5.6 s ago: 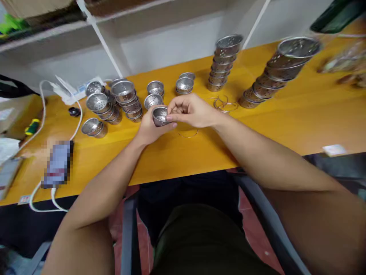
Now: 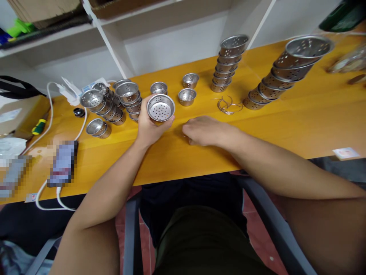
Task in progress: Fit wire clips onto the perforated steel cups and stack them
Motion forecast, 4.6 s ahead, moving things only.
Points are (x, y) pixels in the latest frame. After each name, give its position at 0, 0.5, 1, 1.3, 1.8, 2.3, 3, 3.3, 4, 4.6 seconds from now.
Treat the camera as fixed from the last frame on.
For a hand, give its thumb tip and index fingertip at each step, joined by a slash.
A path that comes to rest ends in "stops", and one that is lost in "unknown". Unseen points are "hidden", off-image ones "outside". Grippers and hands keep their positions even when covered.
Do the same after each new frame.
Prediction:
perforated steel cup: (161, 108) (162, 110) (171, 113) (170, 113) (173, 115) (169, 116) (169, 115) (169, 114) (167, 111) (175, 122)
curved wire clip: (190, 115) (188, 102) (179, 103) (178, 103) (174, 107) (177, 115) (174, 116) (175, 116) hidden hidden
left hand: (175, 119)/(157, 97) (177, 122)/(160, 97) (181, 127)/(166, 101) (180, 128)/(165, 102) (184, 130)/(169, 104) (180, 128)/(171, 105) (180, 126)/(169, 101) (182, 125)/(171, 100) (176, 124)/(163, 97) (177, 134)/(171, 116)
right hand: (192, 136)/(189, 140) (183, 108)/(186, 106) (167, 104)/(174, 106) (169, 104)/(170, 106) (166, 111)/(166, 106) (174, 124)/(179, 115) (168, 125)/(175, 117) (169, 124)/(175, 117) (169, 126)/(165, 117) (179, 134)/(172, 119)

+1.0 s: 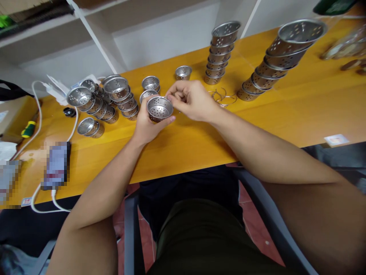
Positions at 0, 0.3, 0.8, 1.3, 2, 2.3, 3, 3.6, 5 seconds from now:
perforated steel cup: (160, 108) (160, 108) (163, 110) (159, 111) (159, 110) (159, 109) (156, 107) (167, 118) (146, 117)
perforated steel cup: (177, 90) (177, 90) (177, 90) (177, 90) (177, 90) (177, 90) (177, 90) (177, 90) (180, 98)
curved wire clip: (170, 98) (170, 98) (166, 102) (168, 110) (165, 110) (165, 111) hidden hidden hidden
left hand: (175, 123)/(158, 97) (174, 123)/(157, 97) (177, 126)/(161, 99) (173, 124)/(163, 100) (174, 122)/(162, 97) (176, 120)/(163, 95) (169, 119)/(155, 92) (171, 130)/(165, 112) (150, 124)/(149, 114)
right hand: (158, 100)/(166, 101) (161, 100)/(163, 101) (158, 106)/(158, 102) (166, 120)/(171, 110) (159, 121)/(167, 112) (160, 120)/(167, 113) (162, 122)/(158, 113) (173, 129)/(166, 115) (180, 109)/(180, 108)

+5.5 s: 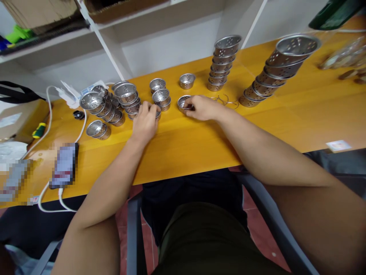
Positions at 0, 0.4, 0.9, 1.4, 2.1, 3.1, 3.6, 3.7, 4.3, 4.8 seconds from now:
perforated steel cup: (185, 103) (185, 101) (167, 116) (173, 121) (169, 116) (168, 114) (168, 115) (168, 114) (167, 116) (166, 116)
curved wire clip: hidden hidden hidden hidden (204, 97) (181, 112) (176, 109) (176, 108) (173, 116) (171, 118)
left hand: (155, 118)/(158, 111) (167, 121)/(165, 111) (173, 125)/(166, 105) (179, 133)/(174, 112) (180, 129)/(166, 107) (179, 126)/(163, 106) (181, 126)/(164, 107) (181, 127)/(164, 107) (178, 128)/(166, 108) (178, 128)/(164, 108)
right hand: (185, 112)/(183, 113) (182, 107)/(186, 108) (178, 110)/(173, 110) (218, 104)/(220, 102) (206, 95)/(204, 96) (166, 109)/(168, 108) (167, 110)/(168, 109) (167, 110)/(167, 108) (173, 125)/(174, 118) (167, 127)/(171, 120)

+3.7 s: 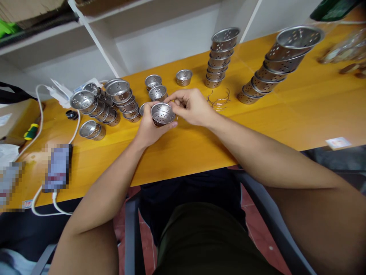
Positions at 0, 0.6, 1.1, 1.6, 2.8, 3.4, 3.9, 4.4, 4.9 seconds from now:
perforated steel cup: (143, 109) (143, 109) (143, 109) hidden (158, 117) (157, 121) (159, 121) (157, 120) (154, 119)
perforated steel cup: (163, 114) (161, 116) (160, 115) (158, 112) (167, 93) (159, 111) (162, 110) (162, 111) (155, 111)
curved wire clip: (172, 107) (169, 116) (167, 118) hidden hidden hidden hidden hidden hidden
left hand: (178, 126)/(160, 105) (174, 127)/(161, 107) (174, 127)/(160, 106) (172, 122)/(155, 101) (166, 122)/(162, 112) (169, 125)/(153, 102) (169, 124)/(158, 102) (164, 123)/(159, 104) (92, 105)/(83, 119)
right hand: (162, 108)/(163, 107) (168, 125)/(170, 117) (162, 127)/(167, 119) (166, 118)/(163, 111) (166, 106)/(173, 100) (158, 123)/(164, 116) (164, 122)/(168, 115) (167, 124)/(162, 113) (159, 123)/(164, 114)

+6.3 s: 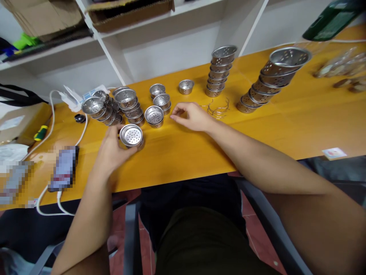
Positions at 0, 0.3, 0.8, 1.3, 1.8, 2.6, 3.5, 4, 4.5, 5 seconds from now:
perforated steel cup: (132, 136) (180, 138) (177, 120) (177, 121) (175, 119) (175, 117) (177, 118) (177, 119) (174, 118) (173, 117)
curved wire clip: hidden hidden hidden (201, 109) (194, 111) (189, 101) (178, 113) (179, 111) (182, 117) (181, 119)
left hand: (137, 145)/(125, 129) (179, 153)/(176, 122) (187, 128)/(177, 113) (186, 130)/(175, 111) (188, 128)/(173, 109) (188, 128)/(175, 109) (192, 132)/(174, 111) (189, 128)/(175, 111) (187, 130)/(175, 111) (187, 129)/(173, 106)
right hand: (169, 118)/(172, 119) (187, 101)/(191, 100) (204, 115)/(212, 111) (201, 120)/(205, 114) (190, 109)/(195, 104) (179, 100)/(187, 97) (173, 114)/(179, 111) (173, 114)/(179, 110) (181, 128)/(184, 118) (179, 132)/(184, 120)

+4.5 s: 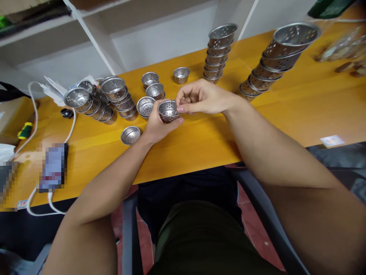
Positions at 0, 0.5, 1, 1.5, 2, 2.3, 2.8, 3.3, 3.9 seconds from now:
perforated steel cup: (169, 111) (167, 110) (167, 110) (168, 110) (165, 107) (166, 108) (193, 68) (148, 103) (146, 102)
left hand: (182, 123)/(170, 103) (183, 121)/(168, 97) (182, 122)/(168, 98) (181, 121)/(169, 101) (180, 116)/(161, 91) (181, 119)/(164, 94) (190, 133)/(189, 122) (190, 137)/(190, 129) (190, 137)/(190, 130)
right hand: (175, 121)/(179, 110) (173, 125)/(179, 112) (173, 123)/(178, 113) (175, 122)/(176, 112) (173, 112)/(171, 110) (172, 120)/(169, 115) (175, 93)/(178, 56) (147, 115)/(142, 99) (143, 110)/(145, 98)

